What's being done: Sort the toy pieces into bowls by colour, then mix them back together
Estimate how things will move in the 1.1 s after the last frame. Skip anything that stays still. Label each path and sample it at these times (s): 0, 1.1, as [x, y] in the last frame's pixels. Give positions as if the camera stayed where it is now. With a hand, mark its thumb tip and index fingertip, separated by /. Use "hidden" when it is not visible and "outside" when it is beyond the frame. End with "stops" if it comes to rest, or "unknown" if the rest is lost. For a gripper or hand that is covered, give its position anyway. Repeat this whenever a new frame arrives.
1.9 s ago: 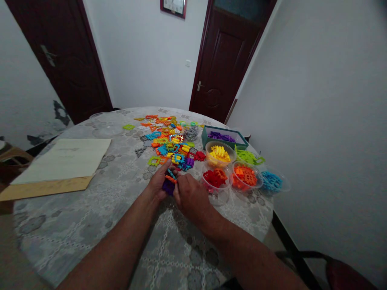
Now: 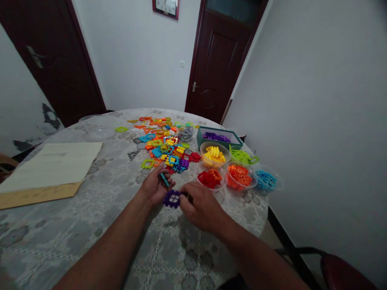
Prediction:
purple square toy piece: [172, 199] [161, 169]
teal square toy piece: [164, 180] [185, 180]
left hand: [165, 166]/[165, 172] [185, 177]/[181, 176]
right hand: [184, 197]/[180, 200] [188, 180]/[183, 175]

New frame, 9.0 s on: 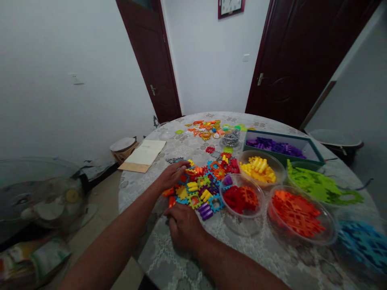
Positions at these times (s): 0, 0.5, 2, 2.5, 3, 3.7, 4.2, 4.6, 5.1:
orange ridged toy piece: [172, 202] [172, 202] [175, 192] [177, 189] [178, 189] [180, 188] [179, 187] [176, 179] [156, 172]
left hand: [186, 167]/[191, 165] [180, 185]/[181, 171] [178, 196]/[184, 181] [181, 191]/[186, 176] [177, 189]/[185, 178] [178, 188]/[188, 175] [182, 186]/[188, 176] [179, 181]/[184, 172] [170, 172]/[170, 168]
right hand: [171, 221]/[163, 216] [176, 221]/[168, 216] [178, 222]/[168, 219] [175, 224]/[167, 222] [171, 223]/[166, 217] [169, 219]/[166, 213] [173, 223]/[167, 218] [174, 227]/[168, 223] [177, 226]/[169, 223]

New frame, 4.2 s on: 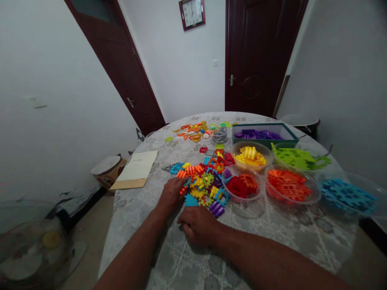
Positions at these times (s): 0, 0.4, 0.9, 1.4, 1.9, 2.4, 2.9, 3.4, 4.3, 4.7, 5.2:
orange ridged toy piece: [183, 191] [179, 184] [159, 180] [150, 185] [158, 186] [154, 186] [156, 186] [157, 186] [157, 187] [159, 188] [163, 186]
orange ridged toy piece: hidden hidden [169, 189] [166, 192] [171, 198] [168, 198] [170, 199] stops
grey toy piece: hidden hidden hidden hidden [179, 182] [179, 187] [215, 129] hidden hidden hidden hidden
blue ring gear piece: hidden hidden hidden hidden hidden [172, 180] [172, 180] [172, 180] [179, 185] [182, 186] [244, 182]
left hand: [185, 190]/[189, 179] [181, 186]/[184, 176] [171, 178]/[170, 175] [166, 179]/[166, 178] [173, 183]/[174, 182] [170, 183]/[172, 183] [171, 183]/[171, 183] [171, 183]/[173, 183] [172, 183]/[176, 183] [176, 185]/[177, 183] unknown
right hand: [185, 228]/[178, 225] [187, 231]/[180, 229] [190, 229]/[181, 229] [191, 199]/[183, 189] [180, 184]/[184, 180] [179, 193]/[184, 194] [217, 127]/[217, 127] [204, 150]/[201, 150] [182, 181]/[186, 178] [188, 184]/[186, 179] [255, 184]/[254, 177]

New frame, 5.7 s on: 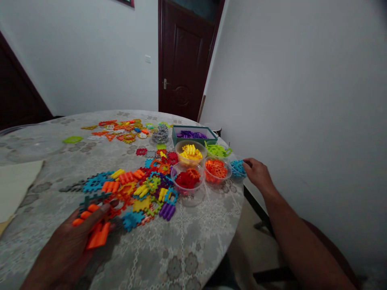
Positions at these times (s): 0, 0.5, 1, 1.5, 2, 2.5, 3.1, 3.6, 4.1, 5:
orange ridged toy piece: [86, 214] [84, 220] [83, 220] [93, 217] [93, 218] [95, 219] [94, 219] [90, 215] [90, 215] [84, 227]
orange ridged toy piece: [99, 235] [96, 244] [93, 245] [97, 247] [98, 247] [95, 252] [95, 250] [95, 244] [94, 243] hidden
lime green toy piece: hidden hidden hidden [137, 207] [224, 155] hidden hidden hidden hidden hidden
dark teal gear piece: [94, 201] [94, 201] [94, 201] [94, 201] [94, 201] [94, 201] [138, 187] [238, 157] [236, 164] hidden
left hand: [112, 206]/[103, 208] [112, 207]/[106, 209] [109, 207]/[103, 209] [119, 209]/[113, 208] [118, 209]/[111, 209] [119, 212]/[115, 209] [122, 211]/[121, 200] [117, 209]/[114, 199] [115, 211]/[111, 200] unknown
right hand: [245, 164]/[242, 162] [202, 181]/[196, 176] [126, 221]/[112, 210] [153, 205]/[146, 202] [223, 162]/[221, 159] [144, 198]/[137, 191] [153, 187]/[149, 181] [243, 159]/[243, 155] [238, 155]/[236, 155] [89, 262]/[79, 259]

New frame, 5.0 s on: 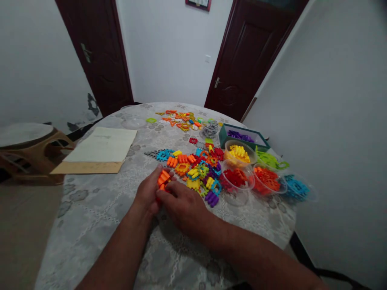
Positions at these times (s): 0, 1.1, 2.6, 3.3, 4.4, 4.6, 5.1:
orange ridged toy piece: [163, 180] [272, 176] hidden hidden hidden hidden hidden
orange ridged toy piece: hidden [172, 180] [181, 178] [221, 179] hidden hidden hidden
yellow square frame piece: hidden [169, 190] [171, 191] [177, 199] [173, 187] [178, 185] [245, 150]
right hand: [165, 204]/[159, 199] [278, 178]/[274, 173] [251, 181]/[248, 173] [229, 182]/[226, 178] [179, 200]/[174, 193] [182, 198]/[179, 195] [247, 157]/[245, 157]

